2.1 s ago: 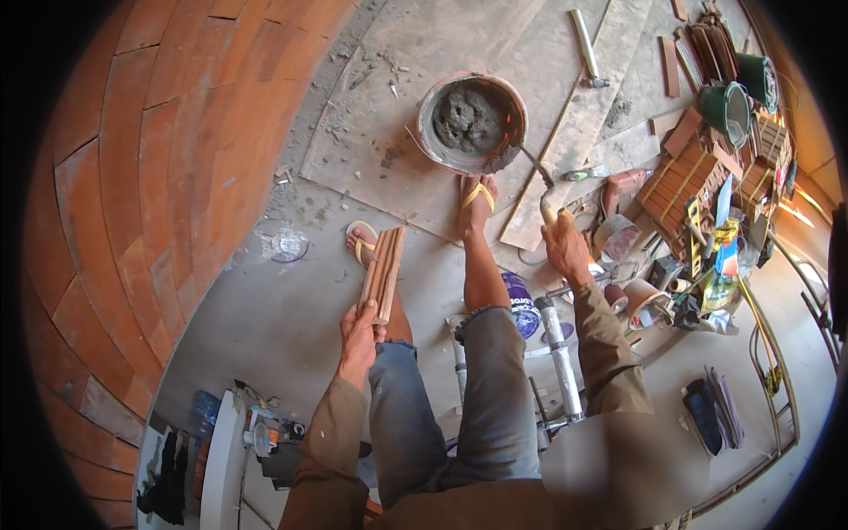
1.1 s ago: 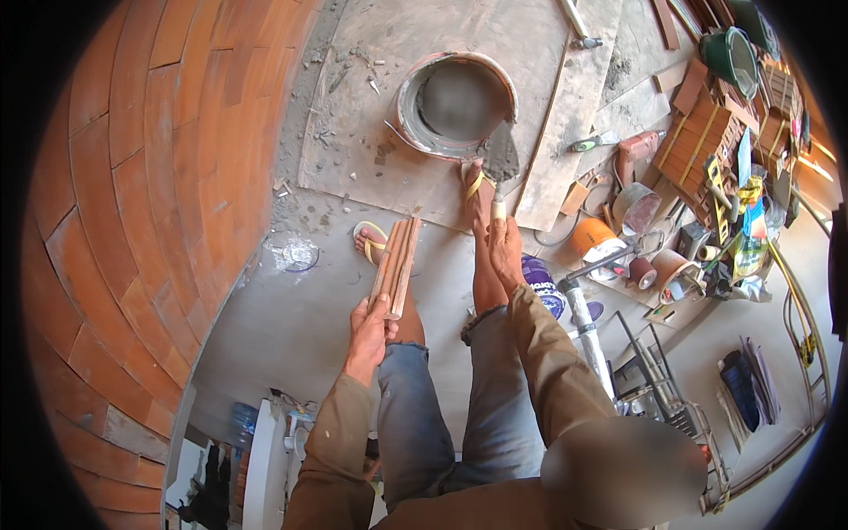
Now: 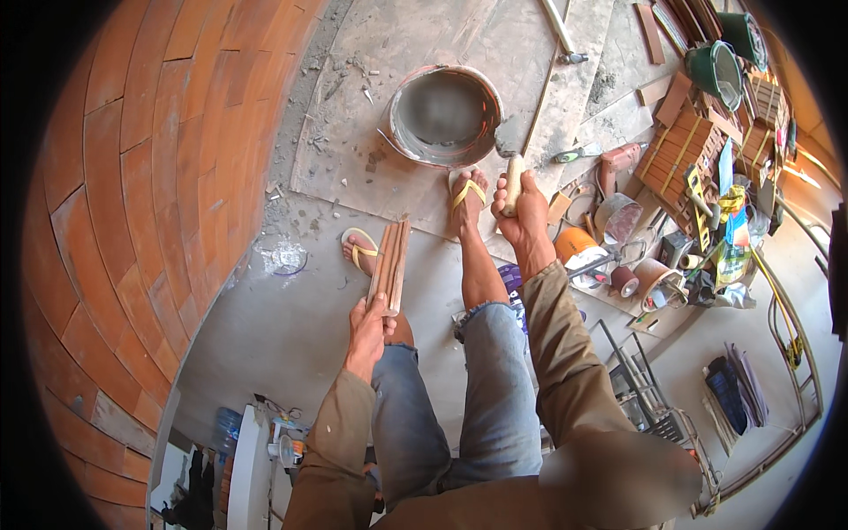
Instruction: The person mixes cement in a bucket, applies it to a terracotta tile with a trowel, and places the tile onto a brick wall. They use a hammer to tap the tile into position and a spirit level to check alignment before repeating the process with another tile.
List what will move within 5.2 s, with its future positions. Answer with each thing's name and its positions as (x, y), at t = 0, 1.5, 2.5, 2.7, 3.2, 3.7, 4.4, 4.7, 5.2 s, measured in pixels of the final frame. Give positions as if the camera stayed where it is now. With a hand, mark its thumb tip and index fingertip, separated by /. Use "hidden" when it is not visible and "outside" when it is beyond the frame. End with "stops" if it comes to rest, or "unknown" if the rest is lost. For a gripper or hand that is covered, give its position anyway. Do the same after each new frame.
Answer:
long terracotta tile: (390, 268) (406, 257) (387, 277) (386, 275) (386, 276) (384, 272) (381, 260) (381, 247) (397, 205)
wooden-handled trowel: (513, 159) (529, 168) (490, 123) (486, 124) (467, 149) (460, 134) (451, 157) (460, 156) (468, 187)
left hand: (380, 292)/(386, 298) (395, 292)/(390, 284) (382, 304)/(382, 296) (381, 306)/(384, 299) (384, 305)/(387, 299) (381, 304)/(384, 296) (376, 291)/(380, 284) (374, 278)/(380, 273) (384, 243)/(393, 237)
right hand: (531, 171)/(503, 175) (535, 188)/(541, 195) (505, 139)/(511, 137) (503, 137)/(505, 140) (473, 153)/(497, 159) (474, 145)/(476, 143) (462, 172)/(466, 171) (476, 163)/(478, 158) (477, 236)/(489, 210)

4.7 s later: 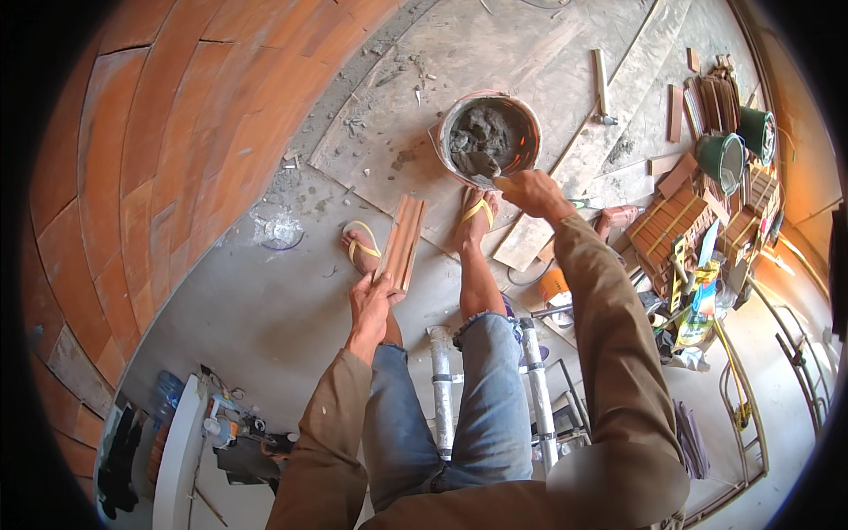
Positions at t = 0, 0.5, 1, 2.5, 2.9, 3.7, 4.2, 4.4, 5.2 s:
long terracotta tile: (401, 244) (438, 209) (444, 210) (408, 200) (456, 179) (391, 190) (388, 232) (389, 227) (426, 180)
wooden-handled trowel: (496, 179) (498, 209) (485, 223) (496, 191) (487, 200) (520, 171) (494, 165) (494, 172) (500, 209)
left hand: (389, 272)/(393, 269) (418, 241)/(425, 238) (416, 245)/(423, 231) (391, 238)/(394, 228) (436, 210)/(439, 199) (369, 234)/(370, 221) (368, 273)/(370, 260) (372, 265)/(374, 253) (411, 212)/(414, 206)
right hand: (509, 189)/(510, 186) (496, 255)/(511, 234) (485, 251)/(497, 237) (511, 214)/(504, 220) (469, 249)/(490, 229) (516, 197)/(518, 193) (497, 174)/(504, 181) (501, 178)/(509, 183) (507, 249)/(511, 231)

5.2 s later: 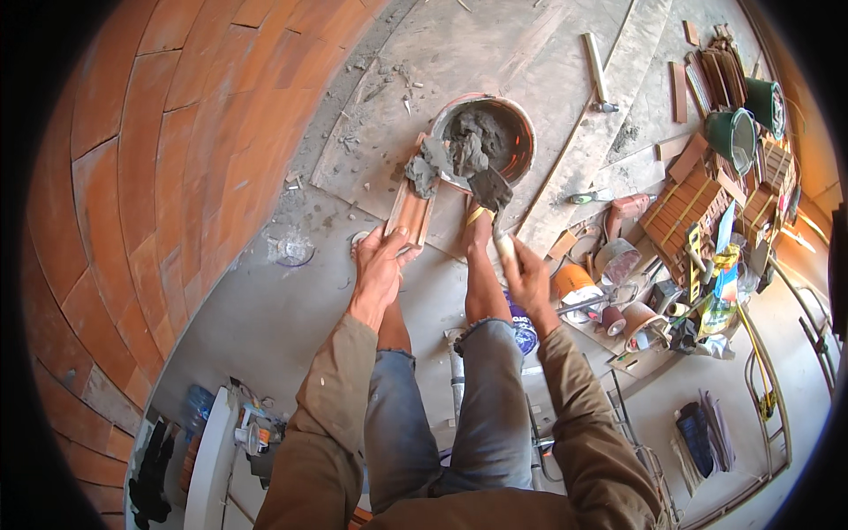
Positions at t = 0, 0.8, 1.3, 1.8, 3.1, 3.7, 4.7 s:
long terracotta tile: (416, 195) (418, 162) (410, 196) (399, 208) (414, 215) (419, 231) (436, 211)
wooden-handled trowel: (496, 216) (498, 248) (460, 271) (465, 280) (499, 234) (495, 233) (517, 199)
left hand: (402, 229)/(406, 221) (391, 207)/(396, 189) (387, 236)/(390, 217) (377, 242)/(379, 227) (397, 249)/(398, 232) (394, 266)/(398, 248) (408, 242)/(412, 239)
right hand: (504, 257)/(510, 237) (497, 289)/(509, 271) (498, 282)/(488, 302) (500, 298)/(499, 316) (507, 285)/(517, 257) (504, 282)/(511, 255) (529, 221)/(516, 234)

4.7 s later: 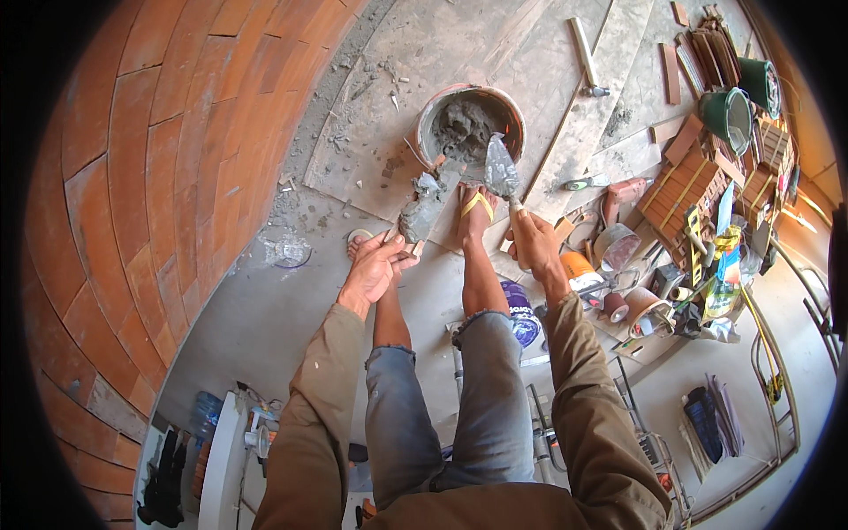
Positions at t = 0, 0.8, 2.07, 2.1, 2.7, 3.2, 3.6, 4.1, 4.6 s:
wooden-handled trowel: (507, 188) (496, 235) (507, 186) (506, 187) (514, 186) (495, 214) (469, 249) (474, 223) (497, 257)
right hand: (520, 210)/(508, 224) (513, 265)/(508, 263) (510, 231)/(520, 208) (509, 233)/(520, 210) (518, 219)/(527, 205) (528, 219)/(506, 230) (509, 254)/(492, 270) (509, 236)/(489, 250) (526, 272)/(516, 290)

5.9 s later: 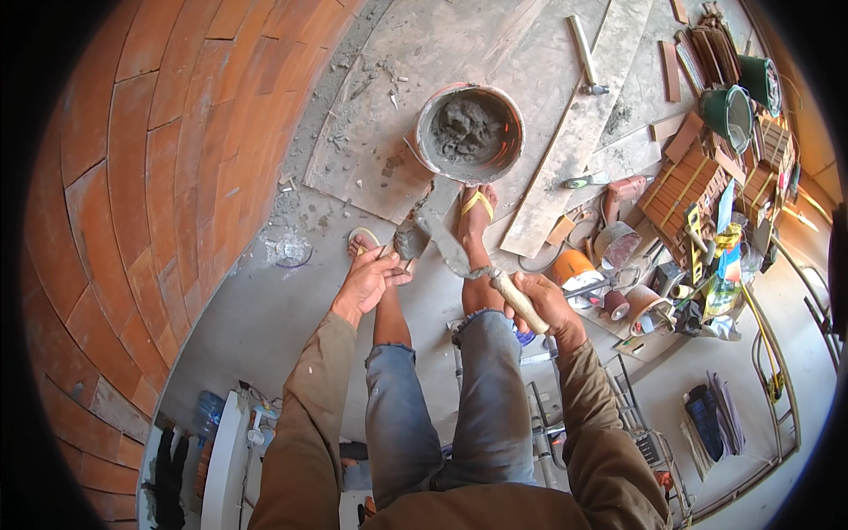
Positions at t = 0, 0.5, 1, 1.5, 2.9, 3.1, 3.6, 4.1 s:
long terracotta tile: (424, 223) (422, 228) (419, 221) (433, 232) (401, 236) (403, 241) (382, 440) hidden
wooden-handled trowel: (470, 270) (485, 231) (472, 246) (482, 225) (468, 162) (459, 178) stops
left hand: (395, 253)/(403, 251) (395, 257)/(406, 254) (397, 248)/(406, 247) (402, 260)/(415, 257) (365, 285)/(380, 274) (361, 301)/(379, 287) (302, 513)/(326, 488) unknown
right hand: (517, 270)/(501, 286) (504, 255)/(505, 264) (488, 297)/(495, 272) (495, 266)/(494, 247) (470, 169)/(461, 184) (469, 174)/(485, 160) (510, 279)/(569, 183) unknown

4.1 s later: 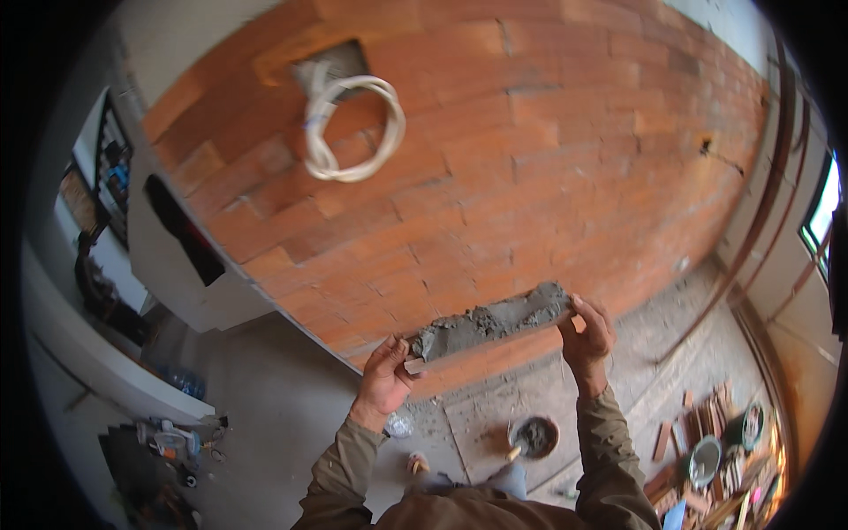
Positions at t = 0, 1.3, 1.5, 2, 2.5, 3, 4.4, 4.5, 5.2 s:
long terracotta tile: (488, 329) (170, 35) (176, 33) (187, 36) (187, 43) (195, 42) (194, 53) (191, 56) (187, 59)
left hand: (395, 345)/(410, 329) (127, 80)/(129, 98) (130, 76)/(122, 101) (139, 72)/(133, 93) (142, 75)/(134, 103) (146, 73)/(141, 97) (157, 96)/(143, 89) (158, 100)/(142, 88) (157, 105)/(139, 90)
right hand: (564, 310)/(576, 297) outside outside outside outside outside (240, 6)/outside (237, 17)/outside (237, 24)/outside

